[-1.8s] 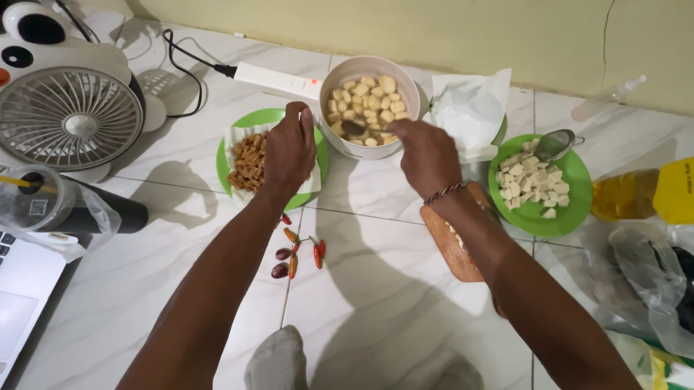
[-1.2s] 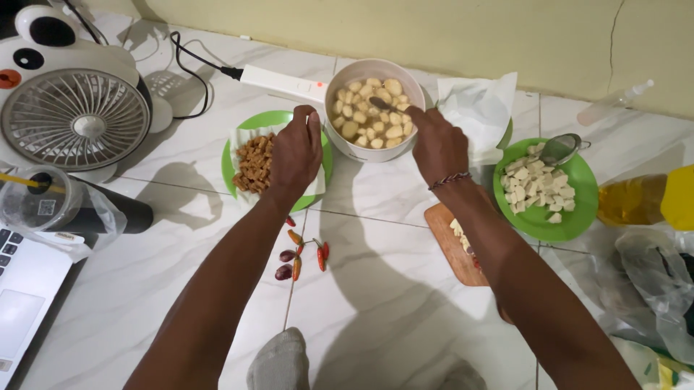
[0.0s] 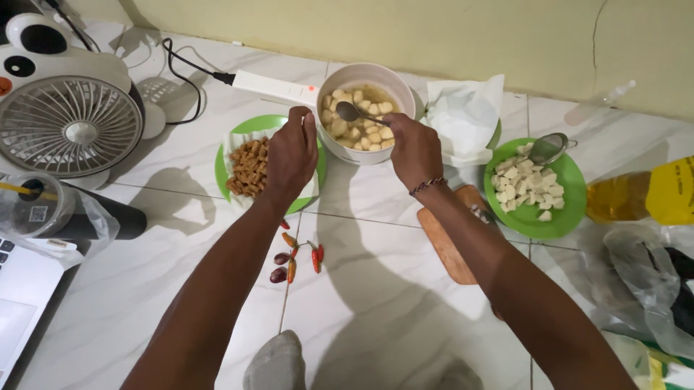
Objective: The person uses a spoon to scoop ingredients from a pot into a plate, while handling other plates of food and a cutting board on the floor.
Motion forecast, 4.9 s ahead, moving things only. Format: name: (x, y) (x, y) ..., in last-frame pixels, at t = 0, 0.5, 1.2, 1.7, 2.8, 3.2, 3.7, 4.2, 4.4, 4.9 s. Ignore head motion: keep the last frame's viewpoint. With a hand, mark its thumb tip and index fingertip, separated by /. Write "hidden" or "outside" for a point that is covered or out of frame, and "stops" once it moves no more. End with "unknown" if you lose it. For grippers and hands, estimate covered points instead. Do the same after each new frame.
metal spoon: (363, 116) (407, 125) (368, 115) (385, 143) (387, 109) (411, 101) (398, 96) (392, 120) (372, 118) (408, 115)
left hand: (312, 117)/(308, 114) (312, 118)/(308, 116) (314, 118)/(311, 115) (320, 125)/(315, 126) (335, 116)/(329, 111) (335, 118)/(328, 113) (329, 115)/(322, 113) stops
right hand: (395, 127)/(388, 118) (427, 139)/(421, 131) (399, 127)/(389, 119) (424, 142)/(403, 137) (425, 128)/(408, 111) (437, 125)/(425, 107) (426, 115)/(416, 103) (418, 120)/(410, 118) (406, 123)/(398, 119) (433, 127)/(424, 119)

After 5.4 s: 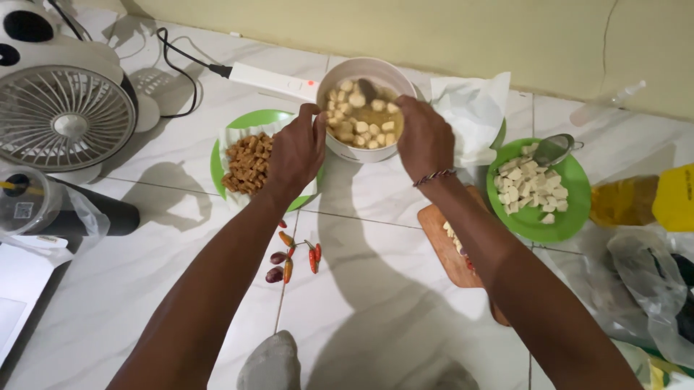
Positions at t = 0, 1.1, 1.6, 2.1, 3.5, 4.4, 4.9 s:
metal spoon: (382, 96) (362, 114) (357, 141) (392, 110) (384, 87) (351, 116) (375, 146)
right hand: (410, 115)/(399, 100) (400, 123)/(388, 115) (393, 154)/(378, 140) (424, 130)/(405, 110) (420, 111)/(403, 91) (388, 114)/(366, 111) (414, 148)/(390, 141)

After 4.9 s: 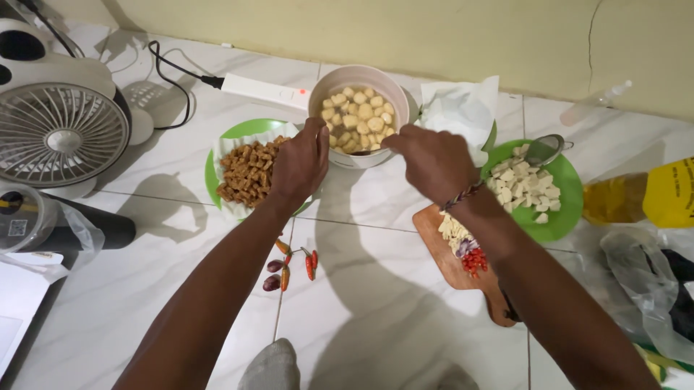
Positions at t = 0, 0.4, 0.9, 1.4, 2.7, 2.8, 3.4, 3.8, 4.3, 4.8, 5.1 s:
metal spoon: (374, 151) (353, 134) (394, 94) (384, 115) (364, 124) (359, 116) (393, 141) (363, 129) (367, 144) (399, 111) (395, 111)
left hand: (327, 131)/(320, 128) (326, 132)/(320, 129) (327, 133)/(321, 128) (327, 134)/(320, 130) (326, 132)/(319, 128) (325, 132)/(320, 129) (327, 132)/(322, 129) (326, 131)/(321, 127) (329, 137)/(322, 132) (329, 144)/(321, 138) (321, 148)/(317, 133)
right hand: (414, 152)/(389, 145) (382, 152)/(372, 136) (421, 123)/(411, 100) (411, 122)/(403, 118) (390, 133)/(383, 127) (390, 132)/(381, 119) (412, 140)/(405, 139) (390, 144)/(383, 131) (399, 162)/(384, 146) (422, 131)/(411, 113) (421, 129)/(411, 116)

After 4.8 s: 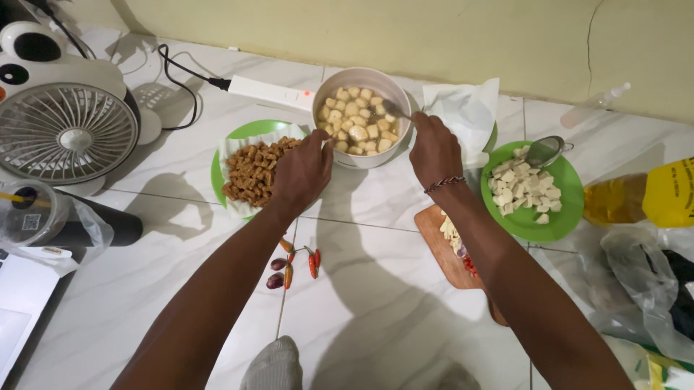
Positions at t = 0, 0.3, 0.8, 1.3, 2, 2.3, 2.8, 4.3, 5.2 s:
metal spoon: (401, 114) (397, 114) (384, 128) (387, 122) (401, 98) (384, 105) (360, 112) (379, 120) (382, 114)
left hand: (332, 146)/(324, 141) (324, 150)/(321, 135) (322, 149)/(319, 136) (321, 149)/(320, 135) stops
right hand: (424, 134)/(413, 117) (423, 132)/(413, 119) (415, 139)/(403, 127) (418, 141)/(405, 125) (424, 124)/(416, 104) (405, 108)/(397, 107) (389, 117)/(380, 110) (411, 143)/(398, 123) (411, 119)/(404, 117)

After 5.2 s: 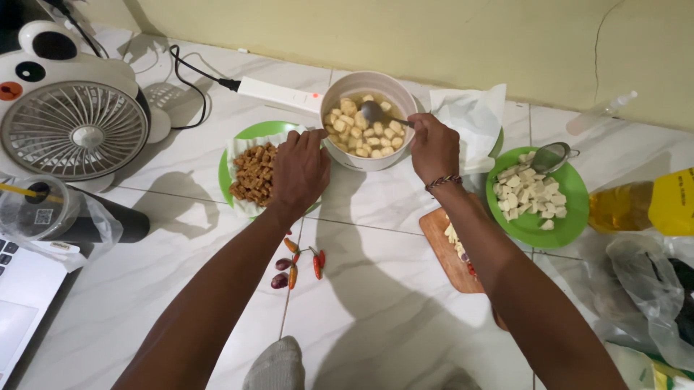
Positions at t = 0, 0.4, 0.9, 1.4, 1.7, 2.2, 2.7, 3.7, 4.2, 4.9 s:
metal spoon: (389, 117) (382, 122) (412, 108) (404, 131) (400, 125) (382, 107) (392, 110) (383, 110) (392, 121) (376, 135)
right hand: (418, 122)/(411, 120) (409, 130)/(402, 124) (434, 126)/(425, 113) (436, 132)/(424, 132) (431, 128)/(418, 127) (411, 116)/(402, 112) (417, 127)/(407, 113) (414, 135)/(400, 114) (424, 137)/(406, 121) (408, 149)/(392, 136)

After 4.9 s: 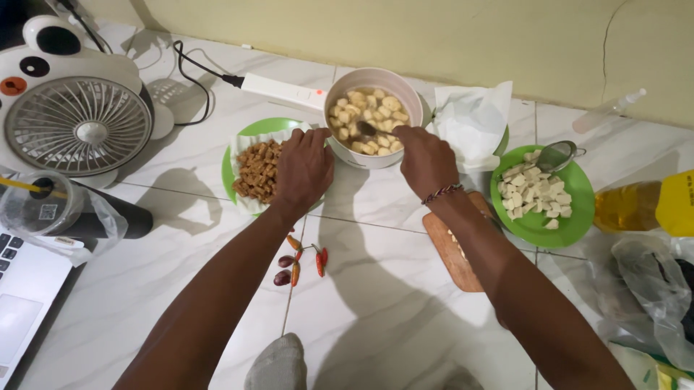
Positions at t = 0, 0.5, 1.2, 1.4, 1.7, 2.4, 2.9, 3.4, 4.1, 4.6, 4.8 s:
metal spoon: (380, 131) (361, 111) (391, 111) (382, 128) (383, 142) (396, 148) (386, 116) (394, 120) (390, 133) (383, 126) (375, 139)
right hand: (412, 146)/(396, 132) (393, 128)/(377, 110) (418, 124)/(406, 112) (421, 137)/(405, 126) (414, 140)/(400, 137) (426, 140)/(412, 139) (419, 123)/(403, 113) (421, 123)/(411, 119) (423, 129)/(412, 129) (418, 126)/(405, 126) (407, 133)/(398, 132)

